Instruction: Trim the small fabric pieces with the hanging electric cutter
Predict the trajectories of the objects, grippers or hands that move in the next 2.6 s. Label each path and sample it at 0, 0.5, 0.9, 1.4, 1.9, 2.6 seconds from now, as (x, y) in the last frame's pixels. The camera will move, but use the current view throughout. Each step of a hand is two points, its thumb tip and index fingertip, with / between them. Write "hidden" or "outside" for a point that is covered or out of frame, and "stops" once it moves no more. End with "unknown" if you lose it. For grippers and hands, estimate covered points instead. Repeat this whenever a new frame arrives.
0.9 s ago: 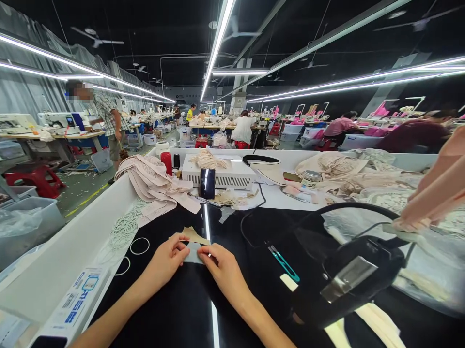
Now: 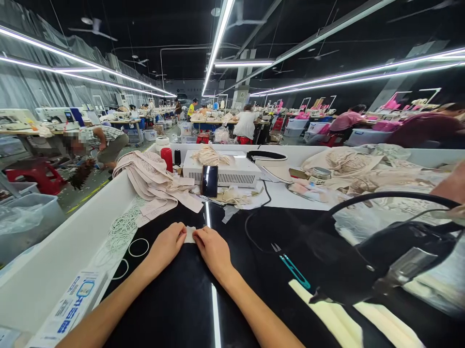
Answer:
left hand: (189, 235)/(186, 234) (188, 237)/(185, 234) (188, 236)/(185, 231) (188, 234)/(185, 229) (192, 234)/(189, 234) (195, 269)/(195, 279)
right hand: (197, 234)/(193, 238) (197, 233)/(194, 236) (197, 233)/(195, 237) (198, 233)/(193, 232) (198, 233)/(192, 229) (204, 230)/(197, 229)

